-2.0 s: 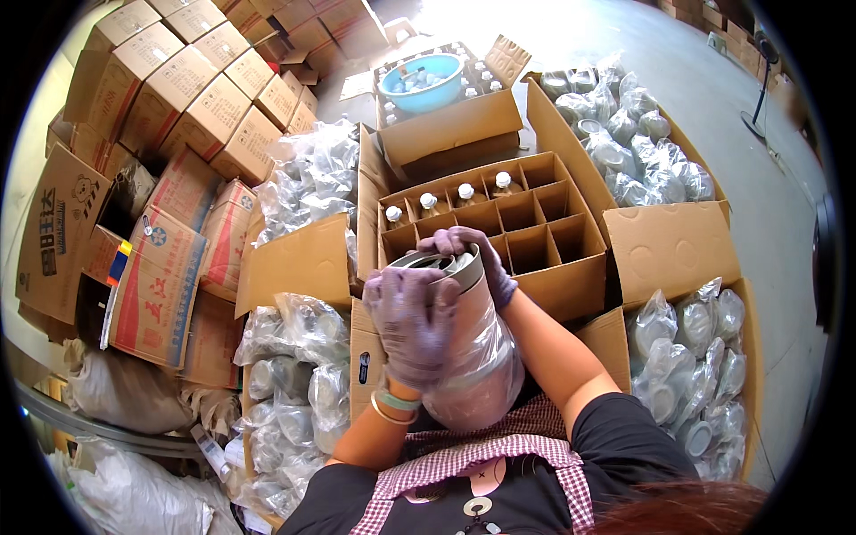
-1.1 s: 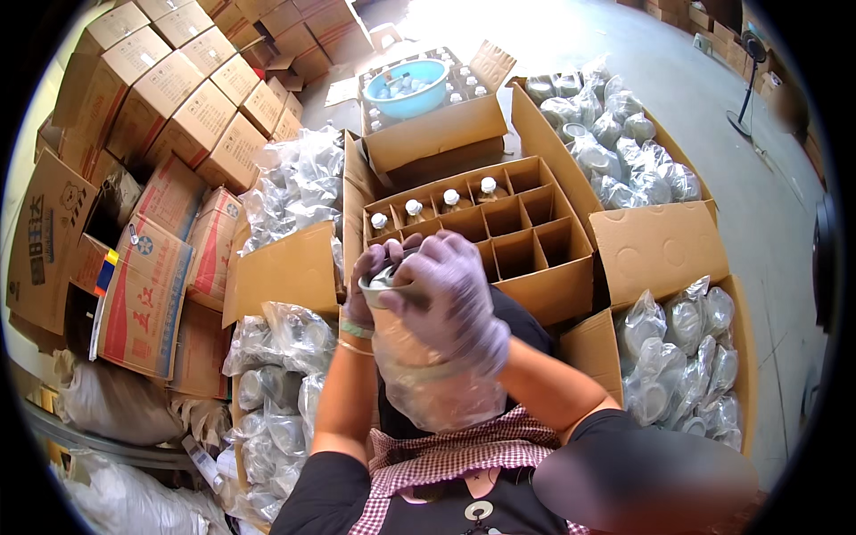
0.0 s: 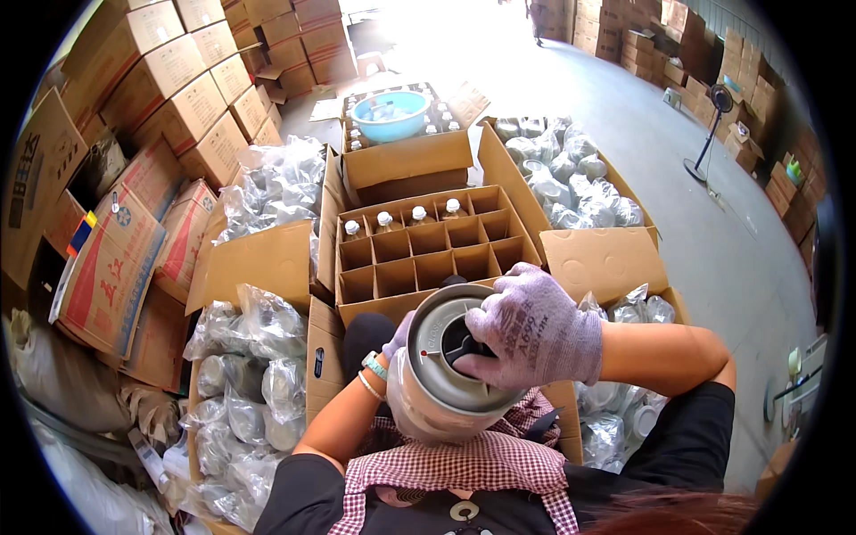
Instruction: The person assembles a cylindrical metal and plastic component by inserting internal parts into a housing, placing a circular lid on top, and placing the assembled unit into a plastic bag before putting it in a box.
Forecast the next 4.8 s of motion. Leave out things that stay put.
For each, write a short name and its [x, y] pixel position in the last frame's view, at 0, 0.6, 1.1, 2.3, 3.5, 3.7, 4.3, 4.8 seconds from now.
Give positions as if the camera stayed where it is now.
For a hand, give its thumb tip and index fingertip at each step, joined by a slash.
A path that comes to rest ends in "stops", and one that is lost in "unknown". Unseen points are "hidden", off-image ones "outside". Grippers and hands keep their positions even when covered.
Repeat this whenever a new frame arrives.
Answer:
pink thermos housing with gray lid: [451, 372] [413, 345] [337, 459] [254, 383] hidden hidden hidden hidden
clear plastic bag: [421, 412] [418, 381] [352, 473] [253, 386] hidden hidden hidden hidden
beige thermos housing: hidden hidden hidden hidden [318, 301] [419, 286] [408, 330] [399, 311]
clear plastic bag: hidden hidden hidden hidden [311, 263] [424, 248] [417, 390] [404, 364]
left hand: [424, 304]/[447, 318] [358, 351]/[356, 358] [364, 446]/[356, 427] [241, 367]/[248, 373] [248, 380]/[259, 359] [331, 302]/[312, 273] [377, 405]/[368, 362] [375, 284]/[381, 253]
right hand: [472, 359]/[501, 331] [470, 260]/[456, 244] [341, 421]/[326, 383] [271, 398]/[251, 373] [365, 317]/[353, 277] [447, 302]/[458, 228] [477, 404]/[466, 368] [406, 256]/[398, 237]

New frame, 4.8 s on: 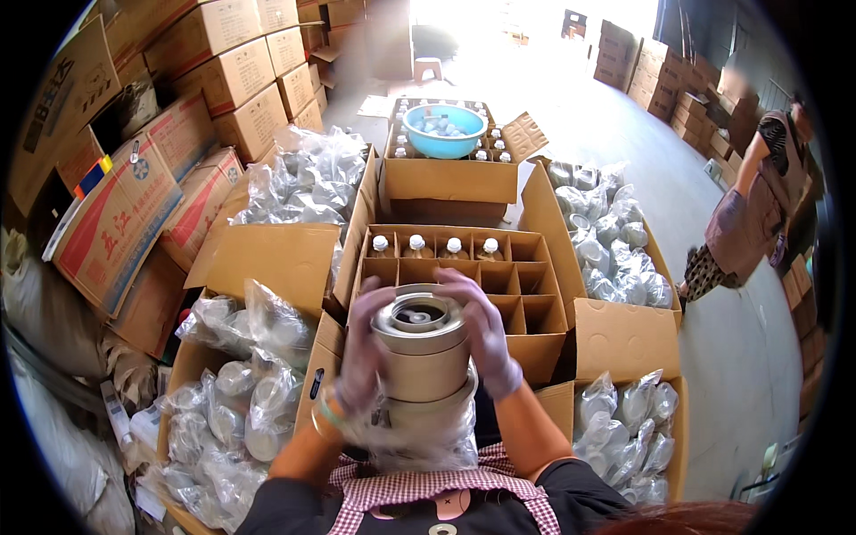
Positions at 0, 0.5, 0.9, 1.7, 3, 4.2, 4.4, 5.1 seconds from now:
beige thermos housing: [423, 368] [424, 391] [408, 383] [402, 386] [402, 386] [402, 386] [402, 386] [433, 373]
clear plastic bag: [420, 435] [432, 434] [443, 432] [433, 427] stops
round gray lid: [420, 318] [431, 326] [407, 319] [378, 253] [377, 290] [280, 277] [270, 271] [338, 349]
silver glass vacuum liner: [491, 251] [491, 251] [491, 251] [491, 251] [491, 251] [492, 205] [468, 164] [430, 306]
left hand: [407, 343]/[418, 303] [349, 372]/[376, 305] [402, 489]/[402, 387] [369, 285]/[366, 263] [393, 316]/[391, 286] [307, 280]/[340, 263] [300, 265]/[333, 229] [372, 329]/[395, 298]
right hand: [449, 318]/[442, 288] [474, 315]/[449, 305] [473, 292]/[440, 268] [384, 250]/[370, 239] [371, 272]/[350, 274] [487, 183]/[500, 173] [505, 171]/[524, 161] [454, 288]/[440, 253]

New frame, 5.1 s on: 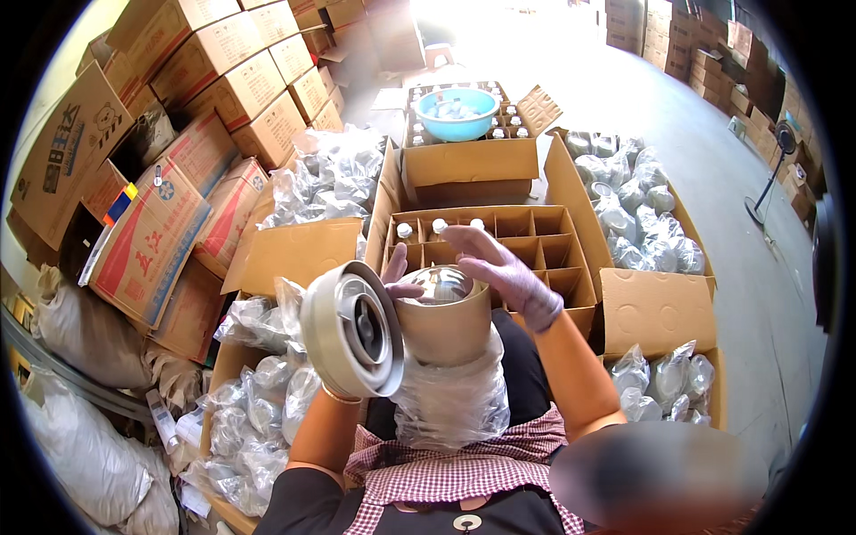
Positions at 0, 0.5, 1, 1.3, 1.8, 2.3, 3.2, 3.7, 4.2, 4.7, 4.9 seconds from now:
beige thermos housing: [448, 350] [447, 354] [447, 365] [440, 361] [446, 359] [448, 361] [442, 366] [455, 362] [442, 476] [459, 369] [441, 412]
clear plastic bag: [452, 401] [452, 401] [452, 401] [452, 401] [444, 409] [448, 405] [440, 407] [446, 409] [451, 413] [456, 416] [441, 427]
round gray lid: [353, 330] [366, 334] [355, 286] [383, 256] [433, 285] [441, 293] [433, 281] [461, 285] [449, 485] [454, 297] [439, 364]
silver glass vacuum liner: [439, 285] [427, 290] [428, 311] [434, 305] hidden hidden hidden hidden hidden hidden hidden
left hand: [383, 310]/[405, 279] [377, 306]/[406, 290] [317, 302]/[334, 274] [320, 286]/[345, 253] [400, 314]/[418, 290] [444, 328]/[439, 300] [388, 253]/[406, 271] [426, 295]/[416, 299] [466, 365]/[480, 354] [410, 385]/[415, 375] [364, 392]/[361, 379]
right hand: [461, 265]/[450, 234] [417, 310]/[435, 292] [430, 322]/[430, 303] [455, 232]/[437, 230] [463, 306]/[452, 274] [483, 265]/[457, 283] [411, 300]/[419, 269] [479, 296]/[490, 292] [468, 468]/[479, 448] [518, 344]/[506, 332] [507, 340]/[501, 338]

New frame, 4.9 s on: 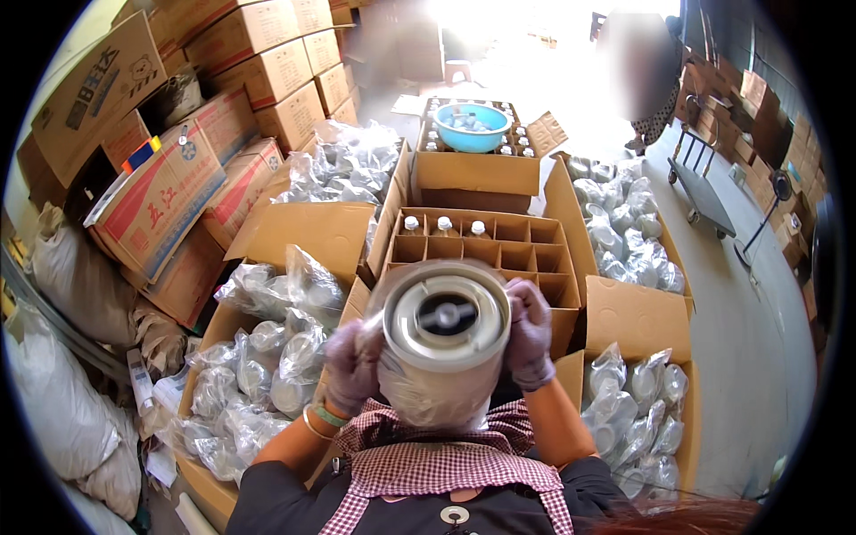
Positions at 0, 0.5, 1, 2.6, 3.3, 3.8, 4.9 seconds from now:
beige thermos housing: [441, 368] [384, 414] [343, 368] hidden hidden hidden hidden
clear plastic bag: [439, 385] [381, 429] [370, 371] hidden hidden hidden hidden
round gray lid: [447, 316] [384, 386] hidden hidden hidden hidden hidden
light blue thermos housing: [313, 288] [313, 288] [313, 288] [309, 283] [445, 263] [447, 322] [444, 310]
clear plastic bag: [310, 281] [310, 281] [310, 281] [316, 276] [446, 281] [456, 343] [478, 369]
round gray lid with tan rim: hidden hidden hidden hidden [495, 182] [441, 264] [437, 267]
left hand: [377, 336]/[373, 328] [377, 409]/[398, 378] [248, 369]/[245, 355] [332, 327]/[341, 319] [347, 264]/[368, 258] [417, 340]/[404, 283] [368, 258]/[388, 227]
right hand: [507, 297]/[500, 302] [417, 334]/[414, 307] [424, 306]/[421, 301] [415, 273]/[415, 263] [484, 294]/[465, 265] [440, 371]/[477, 321] [486, 298]/[474, 245]

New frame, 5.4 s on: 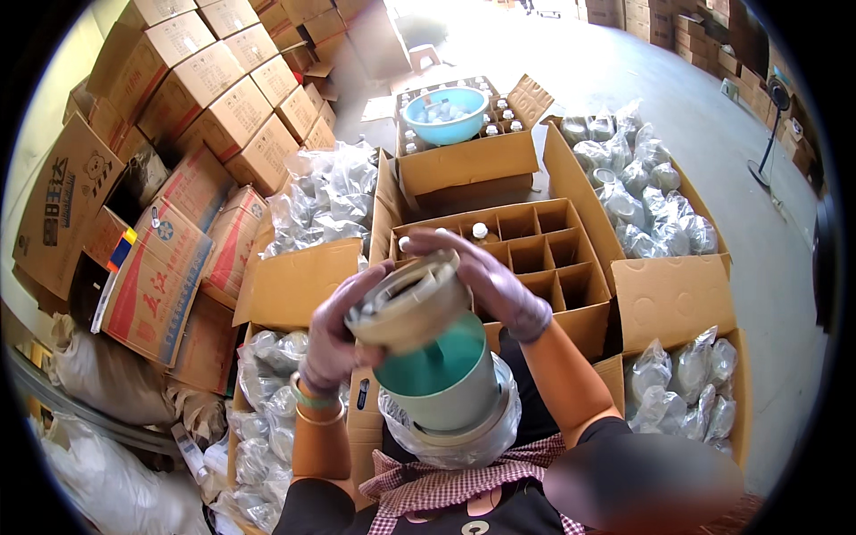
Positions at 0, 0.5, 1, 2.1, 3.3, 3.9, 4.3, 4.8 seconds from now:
round gray lid with tan rim: [407, 302] [386, 262] [380, 275] [362, 291] [359, 302] [357, 297] [358, 290] [359, 286]
left hand: [385, 356]/[379, 266] [360, 277]/[383, 275] [382, 288]/[386, 253] [345, 296]/[366, 276] [353, 322]/[366, 302] [351, 316]/[348, 286] [349, 309]/[354, 284] [366, 311]/[369, 279]
right hand: [463, 260]/[418, 231] [387, 284]/[395, 234] [387, 275]/[391, 254] [376, 305]/[364, 272] [374, 314]/[371, 276] [384, 278]/[381, 313] [381, 290]/[384, 260] [372, 292]/[375, 263]

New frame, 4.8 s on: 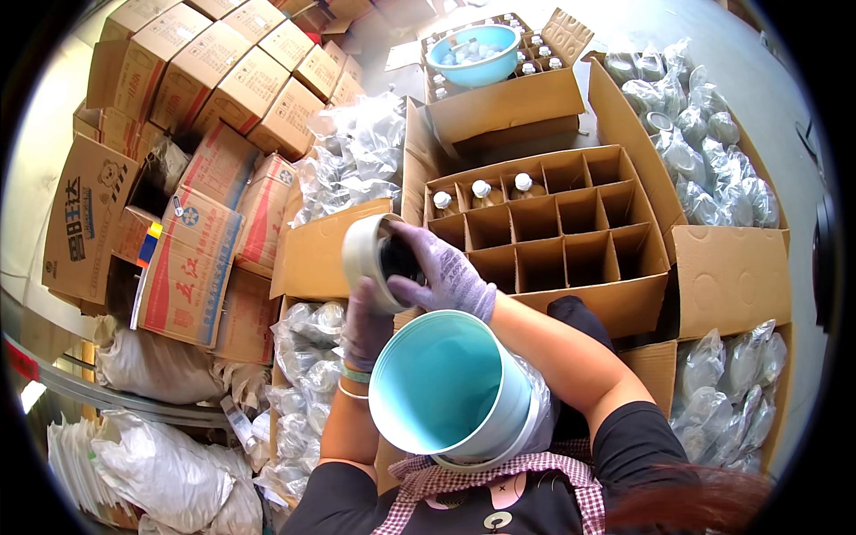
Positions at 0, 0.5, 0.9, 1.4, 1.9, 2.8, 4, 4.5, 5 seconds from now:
light blue thermos housing: [449, 388] [449, 388] [449, 388] [449, 388] [449, 388] [449, 388] [482, 359] [481, 371] [494, 378]
round gray lid with tan rim: [380, 263] [419, 263] [428, 260] [424, 265] [425, 265] [332, 326] [366, 380] [356, 367] [373, 342]
silver glass vacuum liner: [524, 187] [524, 187] [524, 187] [524, 187] [524, 187] [519, 186] [445, 324] [440, 351] [477, 357]
left hand: [385, 296]/[392, 254] [397, 279]/[408, 245] [449, 287]/[433, 240] [448, 300]/[411, 235] [454, 296]/[413, 236] [351, 309]/[377, 306] [406, 345]/[438, 327] [414, 355]/[436, 316] [408, 336]/[416, 301]
right hand: [397, 269]/[400, 232] [416, 249]/[412, 247] [425, 245]/[413, 246] [422, 243]/[410, 246] [423, 255]/[411, 246] [519, 186]/[515, 176] [483, 314]/[452, 267] [486, 355]/[435, 320] [448, 340]/[483, 295]

